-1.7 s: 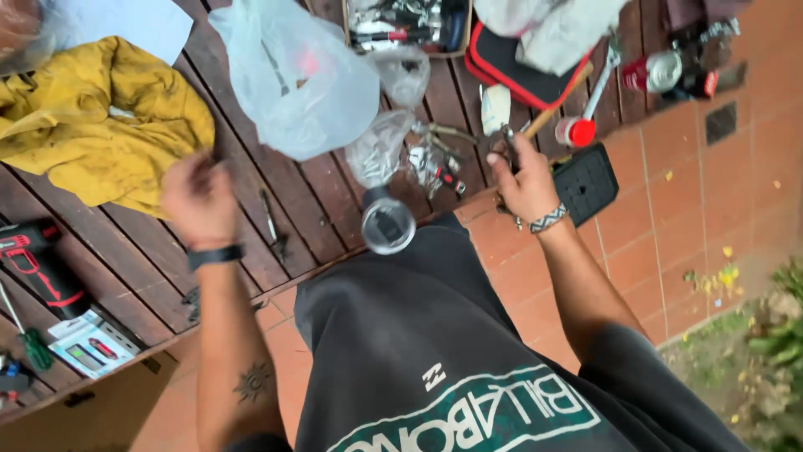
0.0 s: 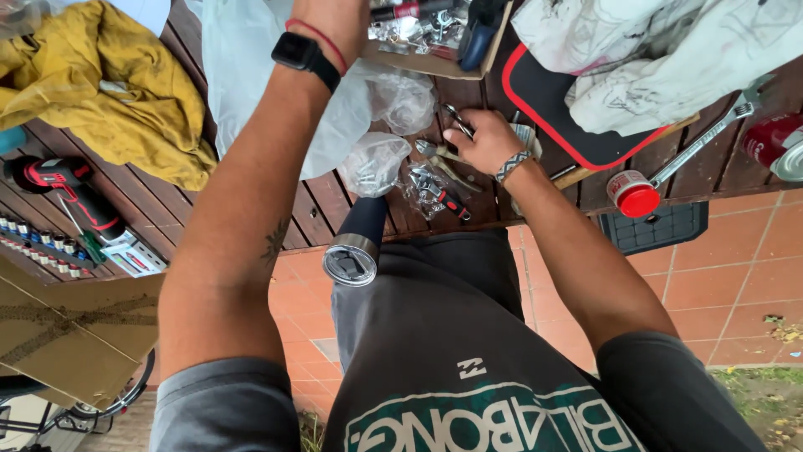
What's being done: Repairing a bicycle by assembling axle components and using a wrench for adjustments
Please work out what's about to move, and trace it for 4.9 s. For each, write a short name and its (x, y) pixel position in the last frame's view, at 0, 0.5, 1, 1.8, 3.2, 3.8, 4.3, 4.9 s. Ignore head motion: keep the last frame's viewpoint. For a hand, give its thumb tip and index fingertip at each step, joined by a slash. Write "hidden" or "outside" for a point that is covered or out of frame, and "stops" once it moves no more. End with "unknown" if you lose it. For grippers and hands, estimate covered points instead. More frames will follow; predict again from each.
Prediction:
small cardboard box of parts: hidden (417, 17) outside outside stops

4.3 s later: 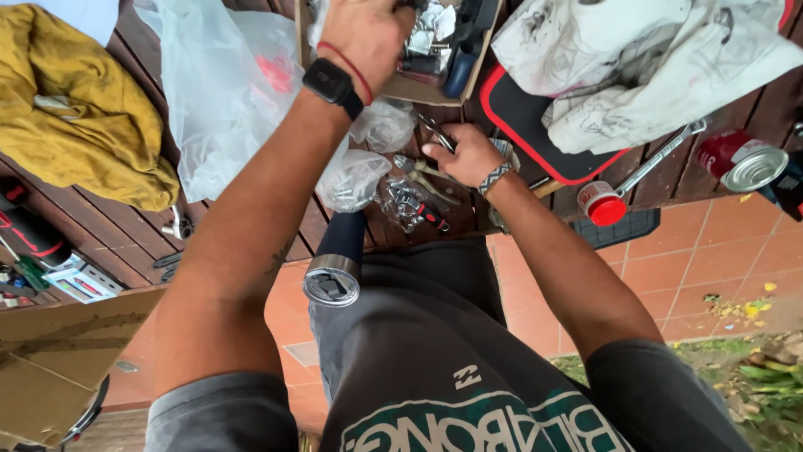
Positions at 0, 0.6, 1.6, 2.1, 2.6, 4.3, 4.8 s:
pair of black and silver wrenches: (439, 134) (434, 137) (437, 139) (439, 139) (446, 141) (462, 131) (492, 164)
dark blue handled tool: (465, 48) (465, 48) hidden hidden (391, 49) hidden (344, 78)
left hand: (409, 15)/(404, 19) (428, 93)/(437, 40) (458, 66)/(441, 41) unknown
right hand: (427, 148)/(432, 152) (424, 149)/(426, 150) (425, 150)/(432, 152) (428, 146)/(431, 149) (434, 148)/(437, 151) (438, 142)/(450, 146) (463, 166)/(476, 161)

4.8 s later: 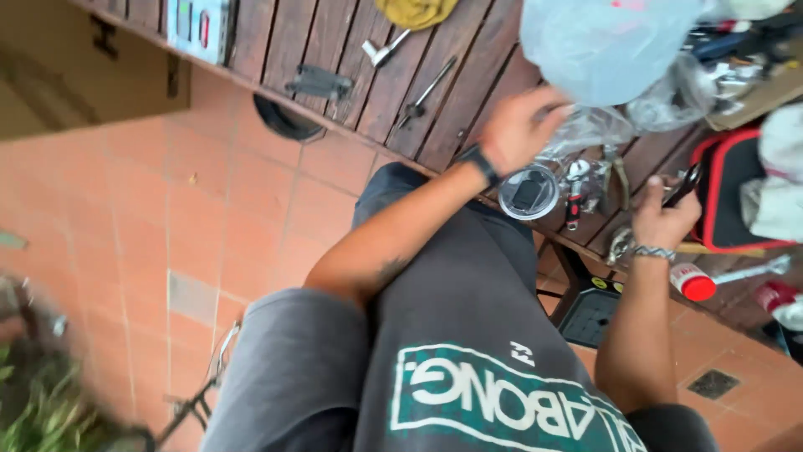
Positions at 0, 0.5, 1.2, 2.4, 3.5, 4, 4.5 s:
pair of black and silver wrenches: (681, 188) (673, 172) (608, 204) (453, 197) (415, 170) (456, 166) (458, 123)
threaded axle rod with dark cup: (427, 93) (427, 93) (427, 93) (427, 72) (378, 117) (355, 146) (339, 173)
silver washer: hidden (631, 154) (503, 188) (433, 187) (379, 158) (363, 162) (348, 183)
left hand: (571, 110)/(578, 102) (622, 149)/(625, 147) (497, 186)/(502, 180) (434, 88)/(423, 90) (372, 117)/(376, 121) (351, 137)/(364, 136) (328, 171)/(338, 163)
right hand: (655, 177)/(662, 181) (643, 162)/(641, 157) (576, 202)/(578, 196) (440, 193)/(441, 205) (392, 175)/(393, 180) (443, 169)/(454, 161) (452, 132)/(464, 125)

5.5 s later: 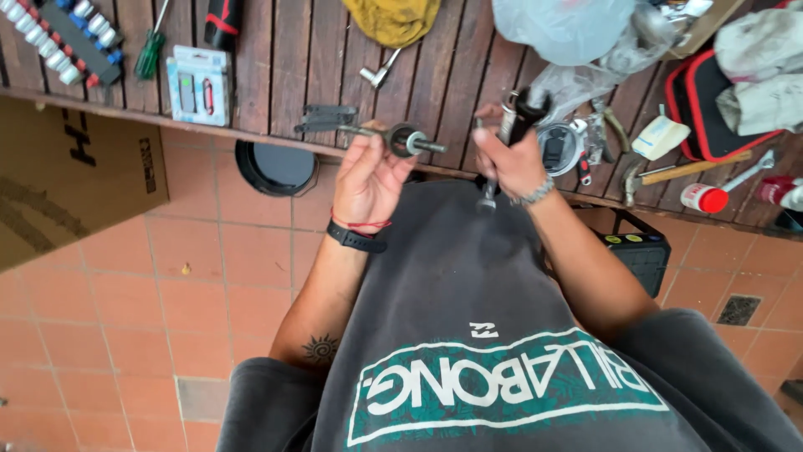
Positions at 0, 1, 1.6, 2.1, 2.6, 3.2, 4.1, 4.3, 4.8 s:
pair of black and silver wrenches: (512, 136) (527, 188) (520, 204) (527, 200) (533, 187) (540, 172) (548, 186) (541, 184) (541, 181)
threaded axle rod with dark cup: (391, 137) (401, 139) (420, 146) (426, 145) (429, 144) (428, 148) (413, 130) (419, 127) (416, 120)
silver washer: (415, 143) (449, 153) (458, 156) (465, 154) hidden hidden (453, 130) (457, 127) (453, 118)
small hex nut: (479, 123) (480, 165) (478, 178) (491, 175) (495, 166) (505, 160) (473, 129) (474, 127) (473, 118)
left hand: (378, 142)/(384, 130) (417, 149)/(390, 129) (421, 141)/(415, 135) (428, 141)/(420, 135) (432, 142)/(424, 137) (439, 148)/(421, 137) (423, 127)/(415, 125) (423, 124)/(414, 124) (422, 119)/(411, 122)
right hand: (476, 133)/(475, 117) (474, 170)/(483, 149) (477, 179)/(475, 167) (488, 180)/(488, 162) (492, 171)/(496, 153) (498, 165)/(505, 147) (508, 177)/(497, 150) (501, 184)/(488, 159) (500, 173)/(490, 144)

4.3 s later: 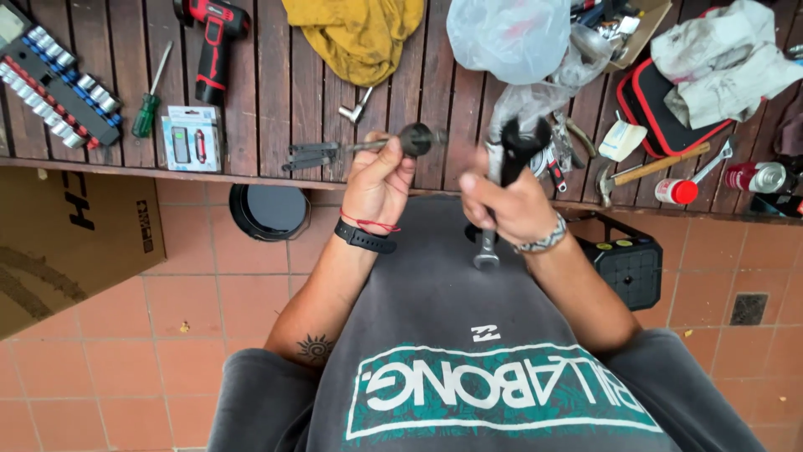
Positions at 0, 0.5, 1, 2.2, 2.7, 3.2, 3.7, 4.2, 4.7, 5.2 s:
pair of black and silver wrenches: (504, 176) (506, 175) (493, 164) (520, 135) (505, 157) (498, 161) (498, 158) (494, 162) (502, 164) (501, 171)
silver washer: (425, 139) (421, 133) (424, 134) (442, 147) (442, 148) hidden hidden hidden hidden hidden
small hex nut: (440, 137) (438, 129) (439, 133) (463, 147) (456, 149) (461, 165) (465, 162) stops
left hand: (394, 140)/(386, 142) (393, 136)/(384, 140) (395, 133)/(386, 138) (417, 148)/(392, 144) (406, 145)/(391, 144) (416, 160)/(393, 154) (420, 158)/(398, 151) stops
right hand: (469, 181)/(454, 159) (467, 172)/(455, 148) (458, 168)/(447, 127) (486, 134)/(475, 126) (446, 171)/(458, 161) (462, 150)/(470, 185) (474, 137)/(467, 155) (457, 154)/(460, 154) (456, 151)/(471, 138) (462, 159)/(462, 151)

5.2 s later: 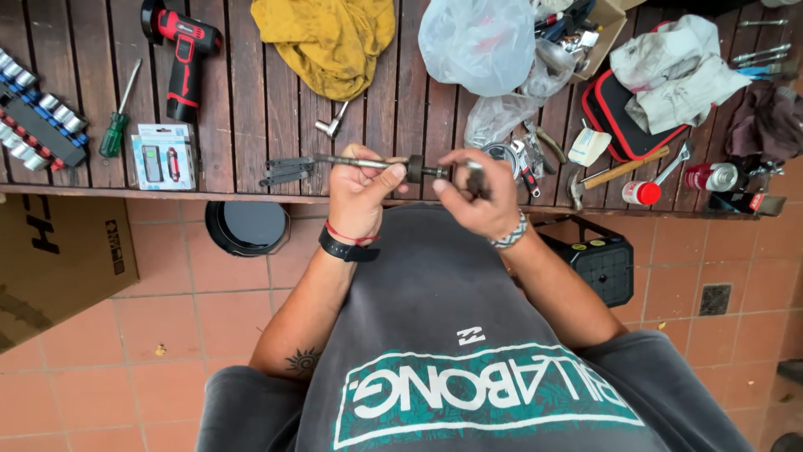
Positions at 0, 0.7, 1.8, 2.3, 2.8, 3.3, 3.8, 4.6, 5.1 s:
pair of black and silver wrenches: (477, 182) (475, 170) (490, 165) (473, 164) (470, 164) (473, 169) (466, 179) (496, 164) (495, 165)
threaded axle rod with dark cup: (383, 166) (383, 169) (386, 161) (381, 166) (381, 170) (375, 171) (385, 170) (405, 165) (405, 175)
silver washer: hidden hidden hidden hidden hidden hidden hidden (447, 157) (428, 165)
small hex nut: (443, 172) hidden (444, 166) (438, 172) (437, 178) (437, 179) (438, 180) (457, 155) (441, 162)
left hand: (400, 166)/(378, 160) (404, 170)/(382, 162) (404, 166)/(384, 158) (401, 169)/(379, 161) (404, 172)/(383, 164) (397, 175)/(375, 166) (402, 173)/(381, 164) (353, 177)/(317, 131) (411, 180)/(416, 169)
right hand: (439, 171)/(439, 163) (444, 161)/(441, 185) (449, 158)/(455, 172) (445, 158)/(455, 190) (444, 160)/(449, 188) (432, 171)/(443, 177) (425, 178)/(432, 173) (449, 164)/(461, 170) (448, 173)/(440, 164)

